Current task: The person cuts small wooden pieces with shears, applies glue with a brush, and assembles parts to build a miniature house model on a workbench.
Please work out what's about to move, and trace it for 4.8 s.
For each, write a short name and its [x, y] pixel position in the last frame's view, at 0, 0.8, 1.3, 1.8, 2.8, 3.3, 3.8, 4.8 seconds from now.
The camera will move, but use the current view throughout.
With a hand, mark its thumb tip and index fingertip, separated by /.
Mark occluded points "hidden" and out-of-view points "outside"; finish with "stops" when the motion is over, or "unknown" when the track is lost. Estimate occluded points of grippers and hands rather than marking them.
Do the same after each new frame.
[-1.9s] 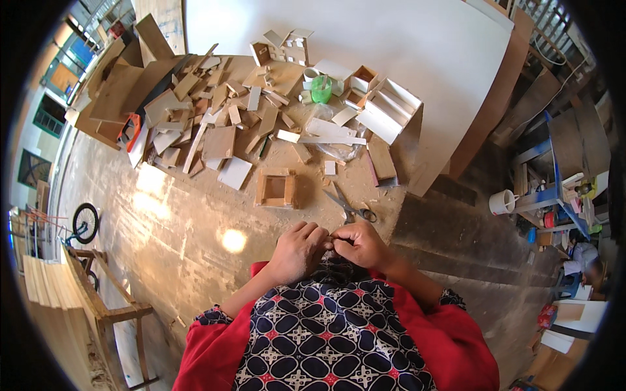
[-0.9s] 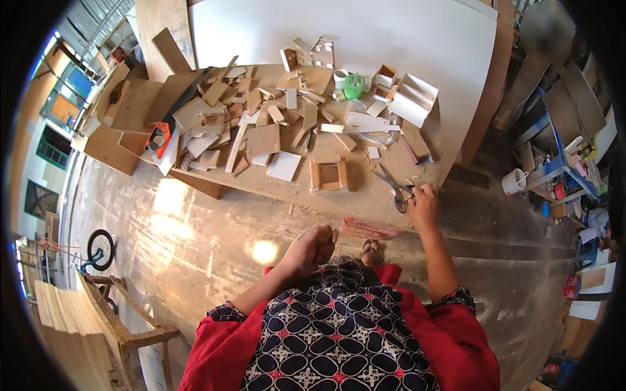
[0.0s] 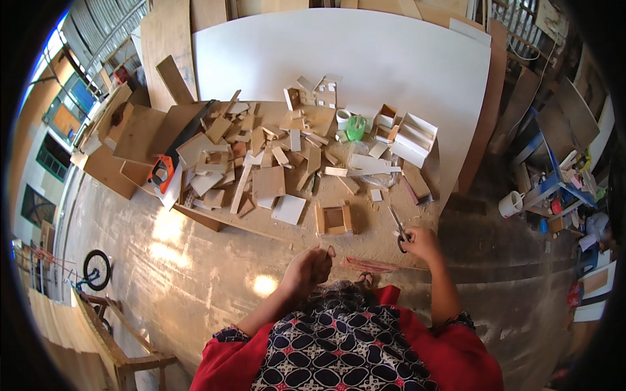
black-handled metal shears: [401, 231] [394, 225] [386, 220] [392, 226] [406, 224] [404, 225] [404, 223] [406, 197]
short thin wooden slat: [331, 251] hidden hidden hidden [390, 224] [387, 223] [387, 221] [375, 206]
left hand: [319, 248]/[332, 255] [373, 220]/[378, 228] [365, 220]/[368, 226] [370, 226]/[375, 228] [387, 224]/[387, 234] [384, 225]/[389, 228] [385, 224]/[388, 228] [366, 206]/[368, 197]
right hand: [406, 245]/[407, 230] [408, 250]/[399, 223] [401, 247]/[392, 219] [403, 252]/[397, 225] [411, 253]/[408, 225] [413, 248]/[406, 226] [412, 248]/[406, 222] [390, 218]/[390, 205]

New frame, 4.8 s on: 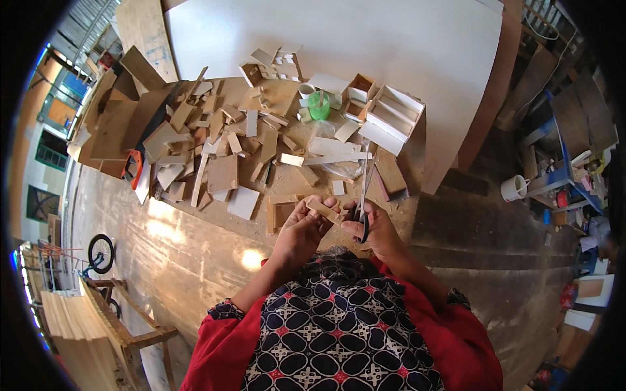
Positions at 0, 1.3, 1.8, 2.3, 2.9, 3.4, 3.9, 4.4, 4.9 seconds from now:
black-handled metal shears: [363, 203] [346, 232] [351, 235] [353, 234] [358, 231] [357, 218] [356, 215] [352, 214] [344, 207]
short thin wooden slat: [325, 210] [328, 227] [332, 234] [339, 233] [342, 233] [262, 178] [252, 176] stops
small pale wooden block: [291, 159] [291, 159] [291, 159] [291, 159] [291, 159] [291, 159] [292, 148] [285, 147] [278, 146]
left hand: [314, 210]/[319, 198] [316, 230]/[325, 224] [324, 230]/[330, 227] [329, 233]/[332, 233] [333, 228]/[337, 232] [261, 178]/[260, 175] [293, 157]/[296, 150] [300, 153]/[304, 138] [246, 207]/[244, 195]
right hand: [344, 225]/[347, 207] [344, 266]/[351, 227] [349, 264]/[356, 231] [349, 265]/[356, 225] [351, 249]/[363, 234] [357, 238]/[365, 218] [357, 236]/[364, 214] [366, 233]/[365, 206] [352, 201]/[351, 192]

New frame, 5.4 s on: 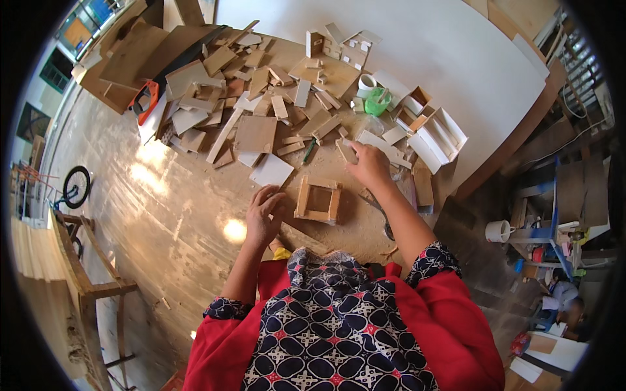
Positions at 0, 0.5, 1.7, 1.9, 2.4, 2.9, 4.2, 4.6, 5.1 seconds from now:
long narrow white strip: [381, 156] [373, 152] [328, 218] [326, 219] [322, 213] [324, 213] [337, 184] [399, 175] [404, 164]
left hand: [280, 209]/[283, 195] [281, 211]/[283, 197] [311, 231]/[311, 218] [300, 223]/[300, 224] [289, 219]/[290, 213] [294, 220]/[298, 211] [289, 217]/[292, 206] [280, 217]/[283, 207] [282, 219]/[284, 208]
right hand: [348, 162]/[353, 148] [380, 158]/[380, 149] [353, 218]/[351, 214] [349, 221]/[350, 218] [340, 213]/[344, 210] [340, 213]/[346, 212] [348, 180]/[353, 180] [398, 169]/[399, 168] [352, 181]/[353, 171]

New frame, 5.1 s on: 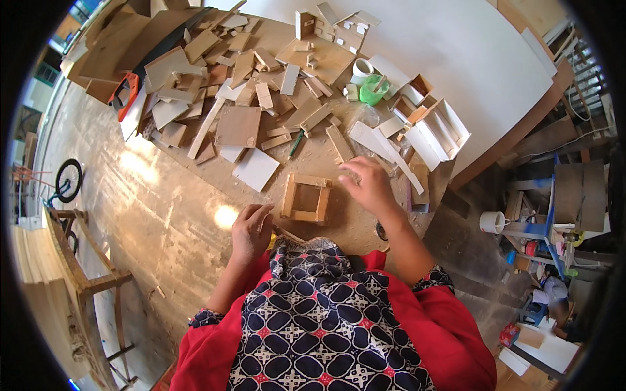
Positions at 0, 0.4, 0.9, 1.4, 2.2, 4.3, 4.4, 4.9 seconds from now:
square wooden model frame: [306, 198] [306, 198] [306, 198] [307, 198] [307, 198] [308, 223] stops
small wooden stick: [311, 181] [316, 181] [347, 164] stops
left hand: [268, 217]/[270, 206] [265, 221]/[267, 210] [279, 204]/[280, 194] [286, 195]/[284, 183] [288, 197]/[286, 185] [297, 232]/[300, 214] [298, 235]/[300, 217] [299, 234]/[299, 220]
right hand: [343, 178]/[344, 167] [320, 182]/[323, 171] [335, 189]/[341, 178] [329, 193]/[338, 179] [327, 203]/[337, 194] [331, 229]/[331, 213] stops

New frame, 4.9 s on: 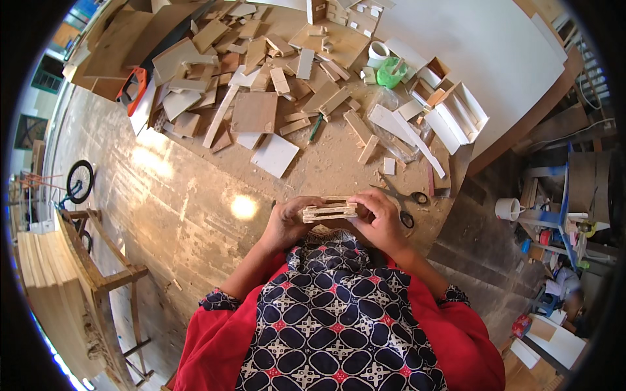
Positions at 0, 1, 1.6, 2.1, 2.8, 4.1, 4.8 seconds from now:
square wooden model frame: [330, 211] [332, 212] [331, 212] [332, 213] [332, 208] [337, 214] [334, 194]
left hand: [320, 220]/[321, 206] [317, 225]/[322, 203] [317, 225]/[318, 201] [318, 228]/[318, 205] [307, 215]/[316, 197] [313, 209]/[315, 196] [297, 197]/[309, 174]
right hand: [354, 216]/[352, 199] [349, 216]/[354, 202] [347, 225]/[353, 196] [348, 221]/[347, 203] [353, 214]/[351, 192] [361, 211]/[365, 198] [361, 206]/[361, 199]

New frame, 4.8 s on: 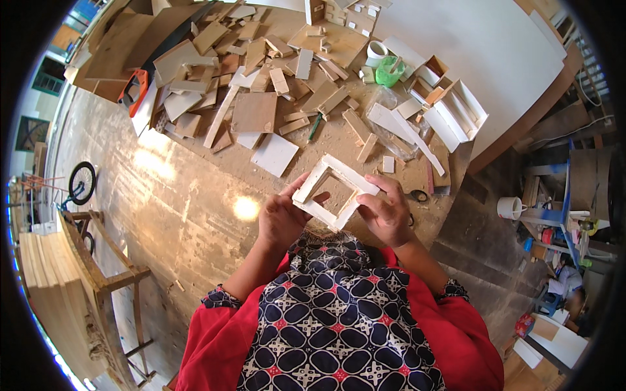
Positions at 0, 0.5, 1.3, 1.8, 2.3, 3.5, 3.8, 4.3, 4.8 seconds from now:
left hand: [296, 195]/[308, 173] [308, 193]/[311, 178] [306, 192]/[310, 177] [306, 192]/[311, 178] [307, 192]/[311, 177] [307, 193]/[311, 178] [300, 190]/[308, 176] [314, 200]/[314, 184] [316, 198]/[310, 176]
right hand: [360, 204]/[360, 197] [369, 194]/[363, 181] [353, 190]/[355, 178] [357, 188]/[358, 177] [357, 190]/[358, 178] [350, 188]/[351, 177] [361, 182]/[357, 172] [364, 182]/[360, 169] [361, 187]/[361, 169]

